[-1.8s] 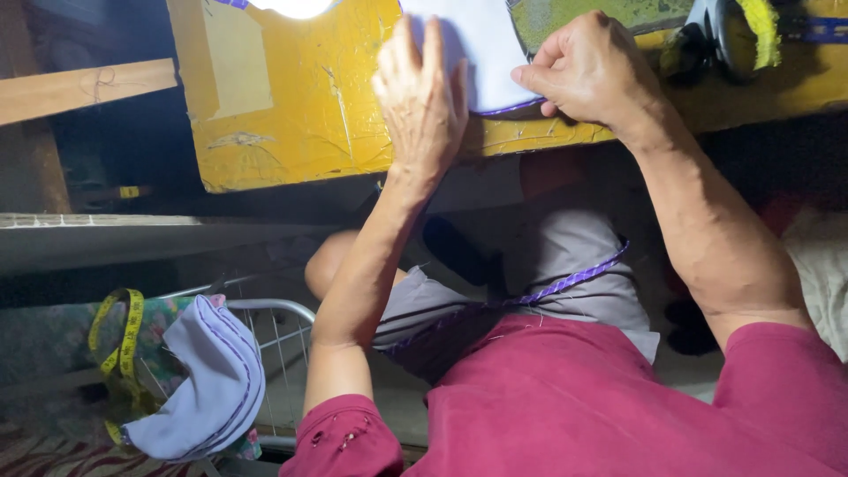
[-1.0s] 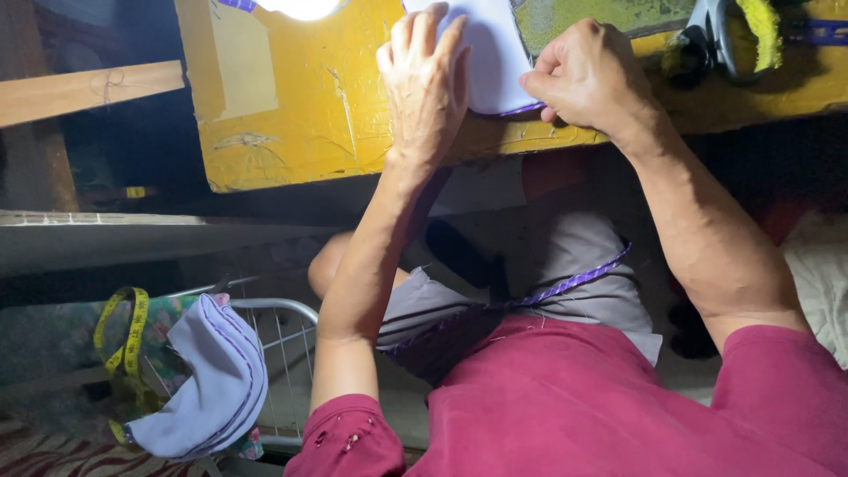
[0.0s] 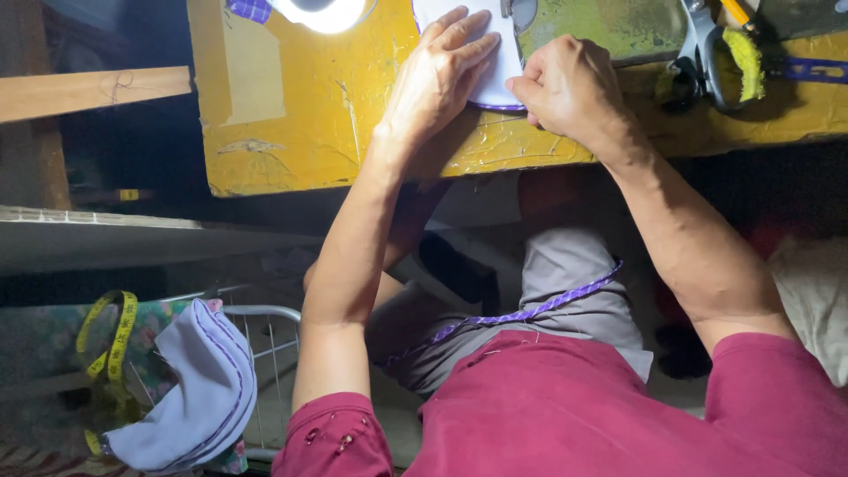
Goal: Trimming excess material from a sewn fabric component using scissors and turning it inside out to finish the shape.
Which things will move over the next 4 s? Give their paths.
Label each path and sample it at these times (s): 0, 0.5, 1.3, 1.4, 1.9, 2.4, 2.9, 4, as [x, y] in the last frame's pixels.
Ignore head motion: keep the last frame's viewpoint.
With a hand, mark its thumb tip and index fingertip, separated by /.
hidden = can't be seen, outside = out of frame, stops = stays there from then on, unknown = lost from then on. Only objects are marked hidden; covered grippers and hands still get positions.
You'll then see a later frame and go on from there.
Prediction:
lavender fabric collar with purple piping: [488, 46] [492, 40] [476, 26] [474, 25] [486, 41] stops
left hand: [489, 56]/[495, 35] [472, 39]/[486, 19] [469, 77]/[494, 55] [472, 77]/[495, 53] [481, 81]/[502, 56] [480, 92]/[497, 67] [481, 83]/[501, 54] [482, 84]/[501, 65]
right hand: [509, 81]/[523, 105] [521, 72]/[526, 96] [511, 62]/[529, 96] [514, 62]/[523, 86] [539, 78]/[553, 88] [543, 63]/[517, 61] [545, 64]/[518, 66] [550, 68]/[519, 66]

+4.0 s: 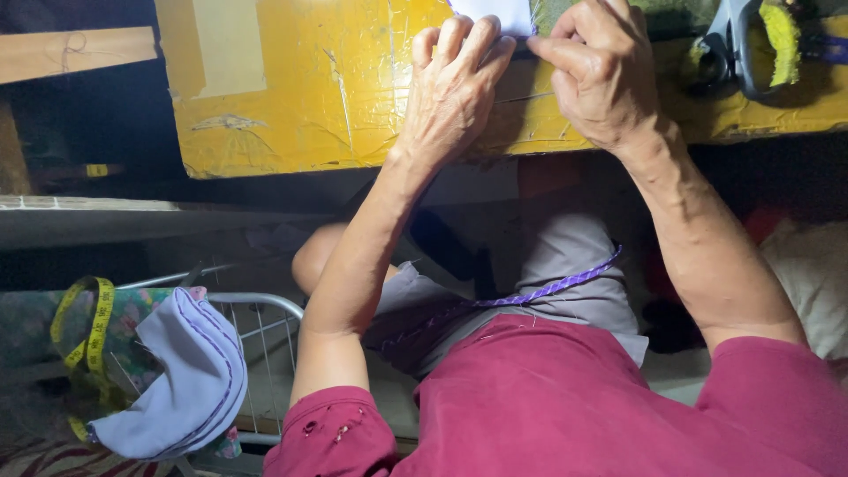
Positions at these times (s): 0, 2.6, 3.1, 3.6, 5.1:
lavender fabric collar with purple piping: [498, 12] hidden [299, 35] [433, 88] [336, 90]
scissors with yellow-wrapped handle: [739, 37] [739, 37] [736, 66] [732, 93] [453, 188]

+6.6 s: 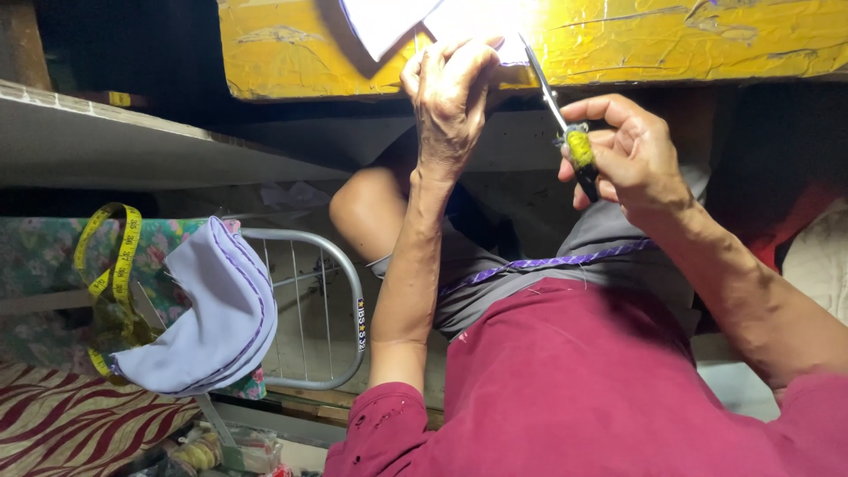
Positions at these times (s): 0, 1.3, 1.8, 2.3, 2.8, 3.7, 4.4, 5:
lavender fabric collar with purple piping: [437, 19] [443, 4] [468, 20] [483, 38] [444, 61] [445, 94] stops
scissors with yellow-wrapped handle: [563, 126] [550, 137] [569, 121] [592, 93] [642, 102] [566, 154] [565, 168] [558, 186]
left hand: [493, 64]/[497, 63] outside outside [445, 18]/[439, 1] [530, 144]/[508, 70] [491, 148]/[505, 121] [500, 157]/[508, 127] [503, 170]/[518, 141]
right hand: [570, 148]/[563, 119] [563, 161]/[555, 123] [606, 147]/[570, 124] [619, 123]/[596, 100] [657, 145]/[646, 106] [570, 173]/[554, 134] [567, 182]/[558, 144] [552, 177]/[540, 138]

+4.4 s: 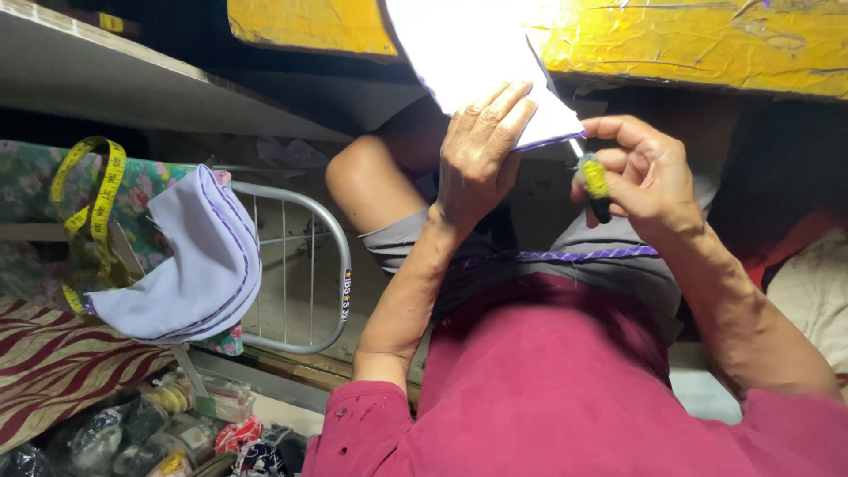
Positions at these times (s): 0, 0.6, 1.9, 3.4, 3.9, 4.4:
scissors with yellow-wrapped handle: [583, 159] [575, 176] [641, 177] [529, 135] [553, 148] [568, 143]
left hand: [521, 137]/[534, 106] [522, 152]/[543, 122] unknown
right hand: [586, 174]/[582, 132] [571, 167]/[564, 123] [648, 206]/[642, 157] [548, 160]/[526, 127] [572, 174]/[553, 138] [595, 177]/[574, 142]

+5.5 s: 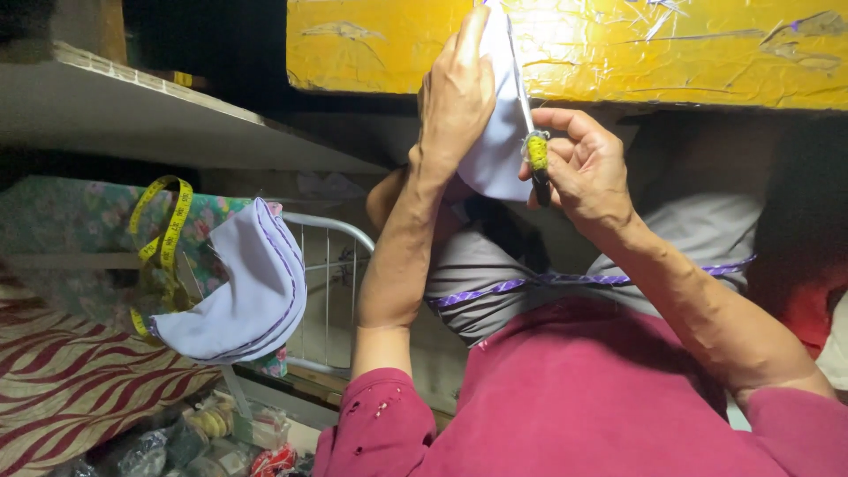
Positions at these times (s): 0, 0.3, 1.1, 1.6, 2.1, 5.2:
lavender fabric collar with purple piping: [501, 126] [505, 124] [501, 117] [500, 118] [503, 119] [522, 132]
scissors with yellow-wrapped handle: [531, 133] [534, 110] [515, 105] [522, 104] [538, 111] outside
right hand: [530, 150]/[531, 120] [562, 123]/[544, 110] [526, 128]/[528, 102] [519, 132]/[527, 103] [543, 126]/[540, 103] [808, 102]/[813, 101]

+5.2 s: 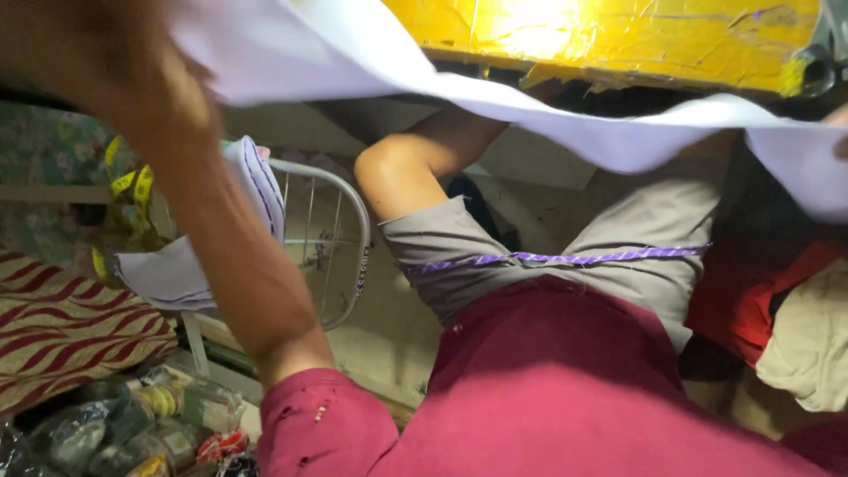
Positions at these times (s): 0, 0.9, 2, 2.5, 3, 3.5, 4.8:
lavender fabric collar with purple piping: [510, 106] [567, 172] [577, 157] [460, 121] [442, 116] [478, 95] [525, 72]
right hand: [765, 93]/[769, 93] [592, 161]/[595, 154] [562, 100]/[571, 94] [575, 123]/[583, 94] [535, 118]/[519, 114] [586, 110]/[611, 98] [655, 30]/[668, 40]

